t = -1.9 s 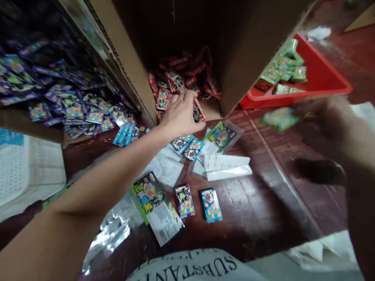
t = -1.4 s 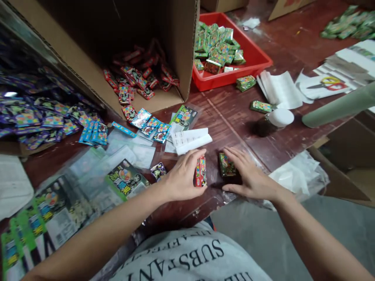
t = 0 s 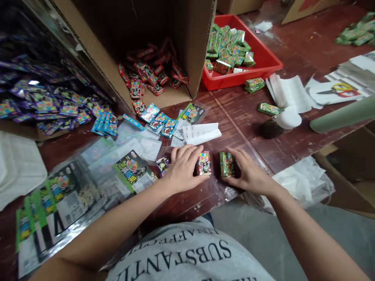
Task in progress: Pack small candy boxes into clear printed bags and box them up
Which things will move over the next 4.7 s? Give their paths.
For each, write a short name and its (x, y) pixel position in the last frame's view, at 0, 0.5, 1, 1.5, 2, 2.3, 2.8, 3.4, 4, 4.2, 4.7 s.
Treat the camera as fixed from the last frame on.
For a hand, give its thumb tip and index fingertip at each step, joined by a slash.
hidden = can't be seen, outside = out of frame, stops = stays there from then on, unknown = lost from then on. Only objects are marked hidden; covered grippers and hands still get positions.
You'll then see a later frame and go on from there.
red candy box: (204, 163) (211, 164) (203, 160) (203, 160) (203, 160) (203, 160) (203, 160) (203, 160) (191, 184) (183, 181) (182, 178)
green candy box: (227, 165) (233, 161) (244, 159) (223, 161) (210, 160) (210, 160) (210, 160) (210, 160) (201, 183) (189, 180) (189, 177)
purple candy box: (163, 165) (163, 165) (163, 165) (163, 165) (163, 165) (168, 181) (170, 184) hidden hidden hidden hidden
blue candy box: (181, 168) (181, 167) (181, 167) (181, 167) (181, 167) (181, 178) (179, 180) (178, 186) (179, 185) hidden hidden
clear bag with green and black print: (135, 173) (135, 173) (135, 173) (141, 180) (139, 201) (128, 211) (149, 196) (155, 193) (156, 193) (155, 192) (157, 190)
left hand: (208, 175)/(205, 148) (202, 166)/(226, 165) (167, 151)/(178, 152) (130, 194)/(158, 180) (142, 218)/(140, 185) (137, 223)/(126, 194) (157, 210)/(150, 181) (161, 207)/(156, 178) (163, 209)/(158, 178) (163, 206)/(156, 176) (164, 202)/(159, 174)
right hand: (225, 176)/(225, 148) (226, 170)/(227, 146) (238, 166)/(248, 148) (219, 183)/(219, 148) (178, 193)/(168, 158) (173, 193)/(160, 172) (182, 205)/(164, 164) (178, 200)/(169, 174) (197, 198)/(180, 175) (186, 199)/(170, 174) (197, 188)/(182, 163)

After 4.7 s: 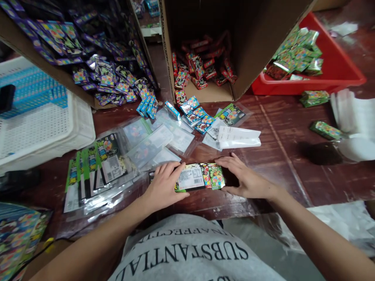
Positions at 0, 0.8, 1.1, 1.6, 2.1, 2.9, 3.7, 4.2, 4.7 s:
green candy box: (217, 176) (203, 145) (197, 151) hidden hidden hidden hidden hidden hidden
clear bag with green and black print: (182, 179) (194, 175) (192, 181) (190, 178) (192, 177) (197, 179) (208, 179) (201, 181) (180, 180)
left hand: (185, 192)/(188, 165) (201, 172)/(187, 145) (190, 168)/(185, 150) (188, 163)/(189, 154) (186, 151)/(185, 144) (199, 155)/(199, 157) (215, 155)/(216, 156) (205, 159)/(206, 159) (177, 158)/(179, 144)
right hand: (222, 190)/(214, 161) (211, 160)/(211, 142) (205, 162)/(202, 151) (203, 160)/(203, 148) (206, 157)/(205, 148) (220, 139)/(214, 136) (238, 128)/(237, 124) (210, 158)/(211, 140) (205, 165)/(221, 135)

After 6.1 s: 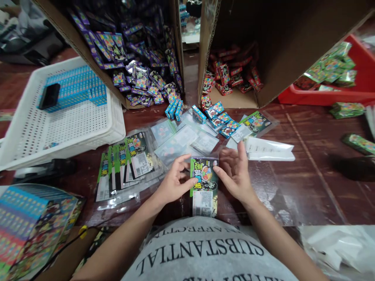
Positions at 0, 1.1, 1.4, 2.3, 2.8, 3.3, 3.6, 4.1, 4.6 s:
clear bag with green and black print: (204, 187) (204, 190) (204, 191) (191, 203) (43, 229) (42, 248) (38, 247) stops
clear bag with green and black print: (140, 155) (140, 155) (140, 155) (140, 155) (140, 155) (140, 155) (148, 153) (119, 166) (166, 176)
left hand: (197, 180)/(191, 157) (199, 162)/(199, 163) (199, 169)/(199, 165) (176, 185)/(180, 169) (49, 239)/(13, 236) (50, 221)/(8, 223) (138, 157)/(116, 150) (117, 154)/(122, 150) (169, 180)/(172, 157)
right hand: (217, 169)/(239, 142) (211, 161)/(219, 143) (217, 163)/(218, 143) (191, 178)/(186, 173) (86, 193)/(65, 180) (130, 157)/(129, 144) (137, 142)/(137, 136) (124, 150)/(126, 140) unknown

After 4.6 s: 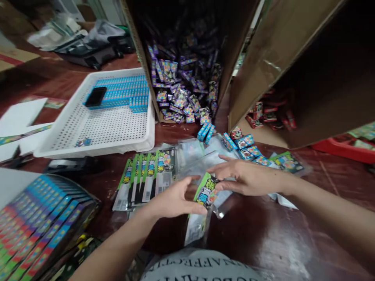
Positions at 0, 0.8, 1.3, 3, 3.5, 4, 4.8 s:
clear bag with green and black print: (201, 205) (225, 193) (236, 190) stops
purple candy box: hidden hidden (208, 110) hidden (289, 212) (290, 218) (293, 228)
blue candy box: (229, 142) (229, 142) (228, 139) (285, 211) (285, 211) (307, 237) (276, 214)
red candy box: hidden hidden hidden (246, 111) (313, 177) (343, 253) (319, 243)
green candy box: hidden hidden hidden (349, 125) (374, 216) (357, 254) (330, 251)
left hand: (208, 212)/(207, 183) (212, 178)/(206, 162) (206, 118)/(207, 103) (244, 127)/(244, 130) (304, 168)/(309, 164) (322, 250)/(324, 225) (262, 232)/(267, 202)

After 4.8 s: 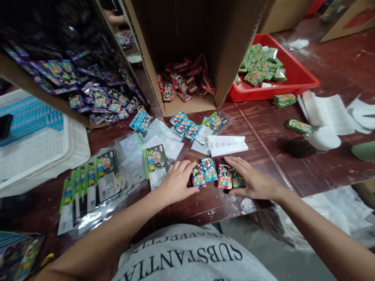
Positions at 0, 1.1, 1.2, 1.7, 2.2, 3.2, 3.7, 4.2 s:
clear bag with green and black print: (157, 165) (164, 183) (161, 183) (163, 191) (168, 193) (177, 191) (180, 189) (183, 186)
purple candy box: (198, 176) (190, 173) (187, 181) (182, 188) hidden hidden hidden hidden
blue candy box: (209, 169) (207, 180) (204, 187) (196, 188) (195, 195) hidden hidden hidden
red candy box: (225, 176) (215, 169) (215, 169) (215, 169) (215, 169) (201, 182) (200, 184) hidden
green candy box: (238, 178) (237, 173) (237, 173) (237, 173) (237, 173) (214, 181) (212, 178) (210, 176)
left hand: (197, 189)/(197, 163) (163, 196)/(167, 168) (163, 196)/(166, 169) (164, 203)/(171, 176) (168, 206)/(175, 178) (180, 204)/(183, 176) (182, 201)/(187, 175) (187, 200)/(186, 172)
right hand: (229, 192)/(225, 158) (197, 188)/(195, 162) (192, 197)/(188, 169) (202, 201)/(194, 173) (193, 212)/(188, 184) (205, 193)/(197, 174) (210, 198)/(200, 165) (215, 174)/(209, 165)

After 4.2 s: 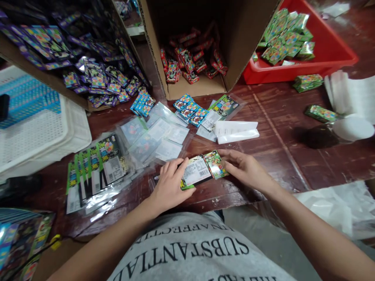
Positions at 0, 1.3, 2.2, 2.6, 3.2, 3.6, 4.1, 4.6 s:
green candy box: (216, 164) (193, 134) hidden hidden hidden hidden hidden hidden
left hand: (190, 187)/(190, 159) (189, 154)/(184, 142) (183, 148)/(184, 144) (186, 148)/(185, 149) (185, 148)/(185, 147) (219, 123)/(221, 110) (222, 116)/(221, 111) (220, 116)/(215, 119)
right hand: (221, 163)/(215, 153) (198, 141)/(194, 132) (203, 153)/(201, 143) (198, 148)/(199, 150) (237, 127)/(242, 117) (244, 119)/(243, 108) (252, 119)/(255, 115) (249, 121)/(249, 124)

